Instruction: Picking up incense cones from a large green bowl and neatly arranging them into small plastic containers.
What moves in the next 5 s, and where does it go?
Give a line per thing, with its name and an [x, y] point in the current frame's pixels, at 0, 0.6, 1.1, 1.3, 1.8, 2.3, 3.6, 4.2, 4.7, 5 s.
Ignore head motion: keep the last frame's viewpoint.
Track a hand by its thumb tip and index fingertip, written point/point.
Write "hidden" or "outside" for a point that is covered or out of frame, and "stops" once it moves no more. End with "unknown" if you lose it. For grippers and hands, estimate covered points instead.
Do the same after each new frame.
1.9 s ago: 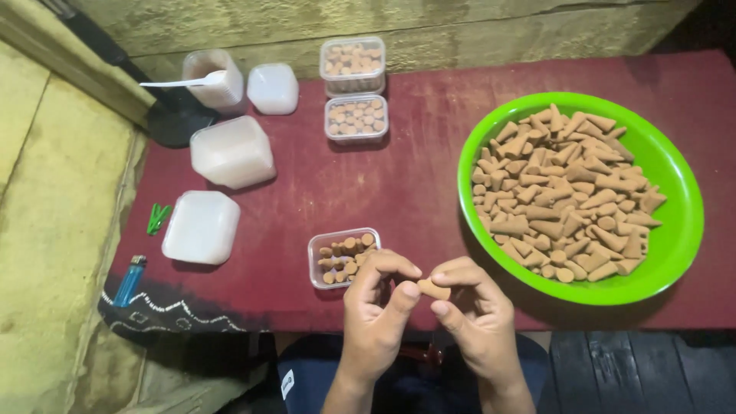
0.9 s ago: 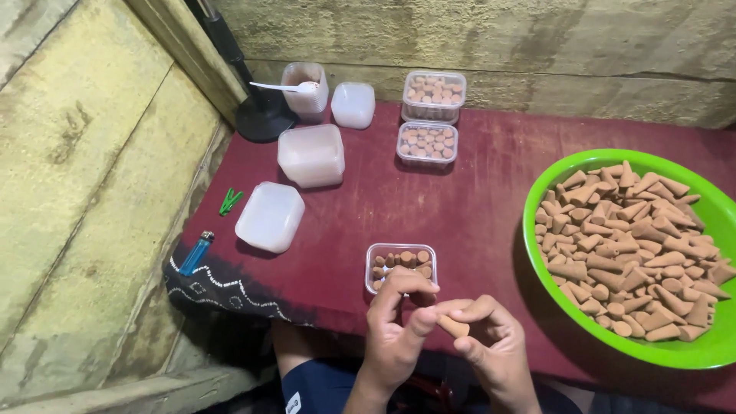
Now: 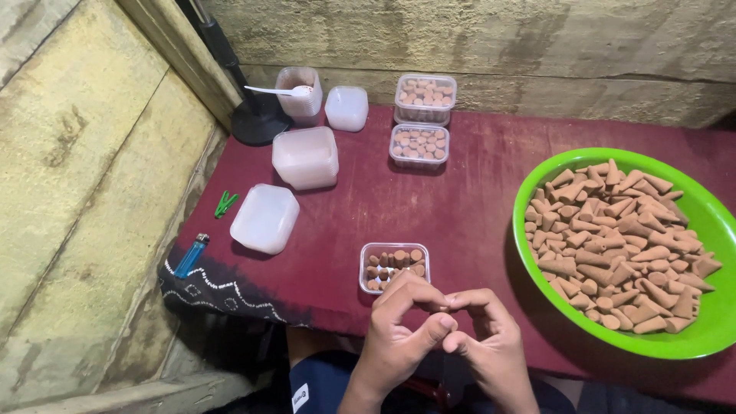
brown incense cone: [444, 315] [453, 311] [458, 311] [456, 309] [440, 308] [449, 308] [454, 305] [431, 296] [429, 282] [423, 277]
left hand: [453, 314]/[447, 310] [450, 314]/[452, 302] [460, 310]/[460, 301] [455, 309]/[456, 299] [438, 305]/[442, 304] [447, 307]/[446, 300] [449, 303]/[441, 312] [398, 283]/[396, 279] [421, 284]/[420, 286] [412, 272]/[415, 263]
right hand: [442, 340]/[450, 307] [456, 328]/[464, 297] [459, 321]/[457, 301] [458, 320]/[459, 299] [447, 326]/[446, 296] [453, 317]/[450, 305] [452, 313]/[464, 288] [420, 300]/[435, 298] [433, 288]/[440, 281] [429, 293]/[445, 270]

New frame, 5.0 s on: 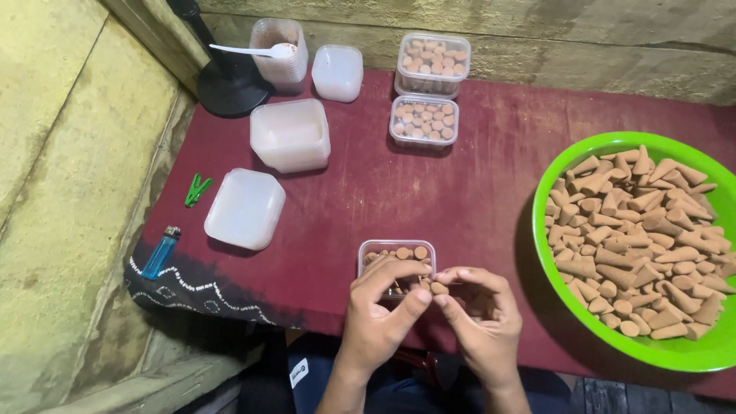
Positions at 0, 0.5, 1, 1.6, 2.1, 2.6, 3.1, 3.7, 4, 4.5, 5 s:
brown incense cone: [437, 287] [450, 284] [459, 289] [437, 289] [443, 284] [409, 261] [418, 256] hidden hidden hidden hidden
left hand: [428, 287]/[430, 274] [435, 281]/[440, 279] [455, 291]/[463, 284] [427, 287]/[432, 279] [418, 286]/[430, 276] [403, 263]/[407, 255] [413, 259]/[416, 246] [367, 252]/[367, 234] [357, 258]/[352, 232] [368, 258]/[364, 237] [349, 256]/[346, 236]
right hand: [440, 300]/[460, 276] [454, 296]/[472, 274] [462, 295]/[490, 267] [442, 300]/[442, 284] [447, 290]/[448, 280] [447, 274]/[442, 265] [441, 270]/[432, 264] [432, 265]/[431, 237] [419, 264]/[416, 238] [406, 255]/[413, 223] [469, 282]/[461, 265]

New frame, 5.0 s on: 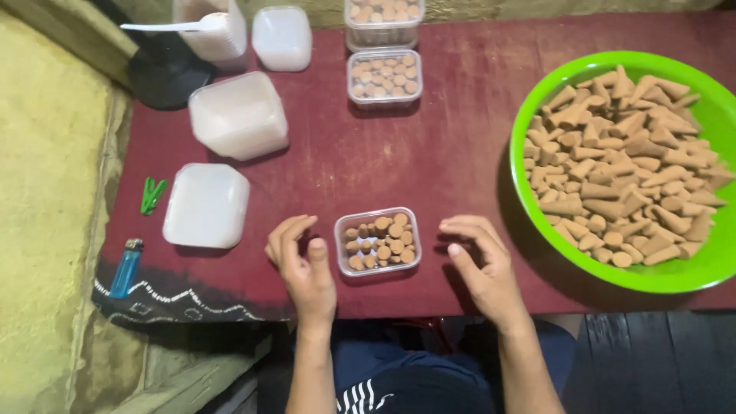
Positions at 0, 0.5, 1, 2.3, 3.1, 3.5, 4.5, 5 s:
left hand: [320, 240]/[315, 218] [562, 250]/[552, 238] [578, 239]/[570, 231] [629, 228]/[635, 224] [575, 241]/[572, 227] [590, 210]/[591, 204] [596, 220]/[587, 221] [595, 216]/[601, 209]
right hand: [452, 244]/[442, 228] [695, 252]/[665, 233] [667, 230]/[653, 214] [640, 238]/[626, 229] [632, 231]/[639, 215] [631, 236]/[634, 219] [602, 250]/[604, 232] [595, 257]/[598, 244]

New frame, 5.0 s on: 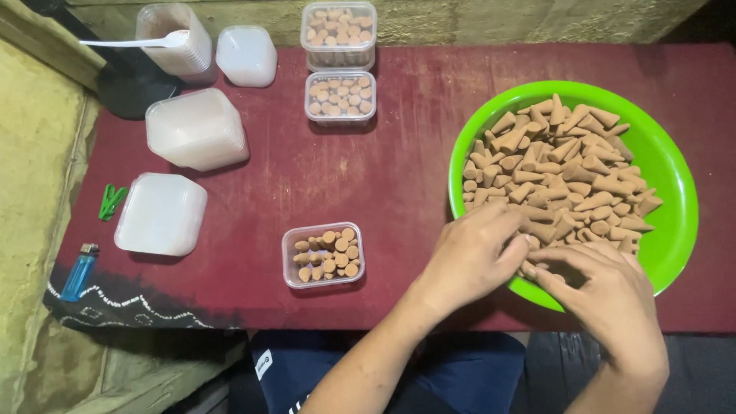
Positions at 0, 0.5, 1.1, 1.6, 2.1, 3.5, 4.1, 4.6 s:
brown incense cone: [530, 248] [541, 251] [428, 294] [361, 289] [352, 268] [311, 243] [329, 243] [329, 242]
left hand: [518, 237]/[526, 230] [529, 244]/[524, 243] [413, 286]/[416, 285] [338, 275]/[346, 294] [309, 258]/[321, 264] [305, 247]/[306, 250] [329, 250]/[330, 239] [332, 249]/[327, 254]
right hand: [528, 275]/[534, 262] [547, 263]/[547, 248] [430, 301]/[438, 286] [374, 298]/[378, 275] [354, 278]/[343, 250] [347, 239]/[346, 220] [341, 236]/[335, 226] [345, 237]/[336, 225]

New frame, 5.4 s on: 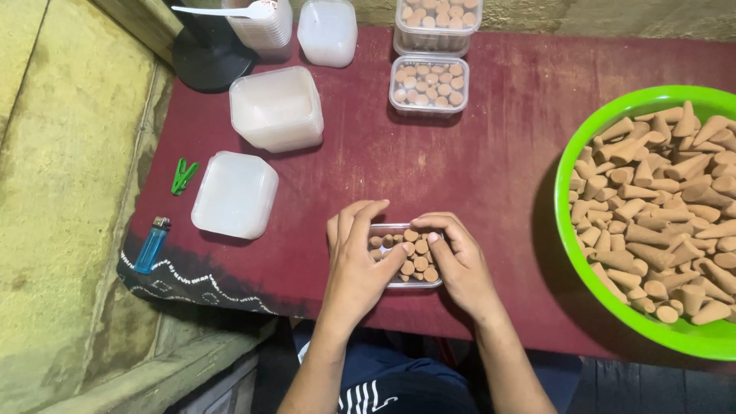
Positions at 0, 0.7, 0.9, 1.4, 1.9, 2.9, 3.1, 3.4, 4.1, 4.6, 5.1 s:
brown incense cone: hidden hidden hidden hidden hidden [654, 285] [659, 285] [669, 294] [528, 311] [489, 293] [408, 267]
left hand: [406, 253]/[388, 205] [402, 251]/[385, 201] [402, 245]/[386, 202] [358, 227]/[363, 215] [517, 269]/[519, 270] [616, 262]/[622, 266] [621, 262]/[620, 268] [619, 272]/[634, 279] [530, 315]/[520, 320] [419, 287]/[439, 278] [403, 277]/[387, 256]
right hand: [432, 234]/[414, 223] [439, 222]/[427, 203] [435, 227]/[425, 205] [550, 305]/[538, 309] [725, 308]/[702, 290] [657, 291]/[643, 284] [654, 290]/[647, 281] [687, 287]/[668, 277] [525, 325]/[539, 310] [487, 303]/[489, 290] [448, 260]/[444, 247]

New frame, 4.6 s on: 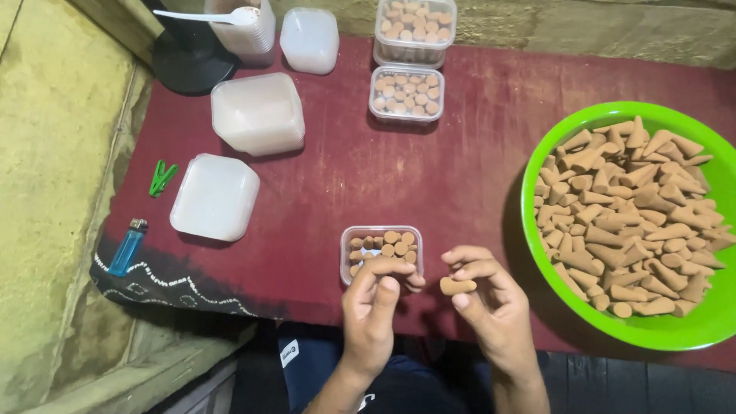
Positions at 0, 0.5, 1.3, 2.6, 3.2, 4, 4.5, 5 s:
brown incense cone: [458, 285] [383, 262] [387, 269] hidden hidden hidden hidden hidden
left hand: [392, 278]/[411, 271] [378, 271]/[362, 251] [388, 277]/[392, 269] [377, 273]/[385, 263] [380, 290]/[380, 261] [376, 305]/[378, 265] [377, 308]/[379, 266] [358, 308]/[362, 254]
right hand: [455, 294]/[458, 282] [421, 256]/[418, 243] [392, 260]/[397, 220] [395, 268]/[400, 216] [395, 270]/[403, 215] [399, 270]/[406, 216] [403, 260]/[404, 217] [422, 257]/[421, 214]

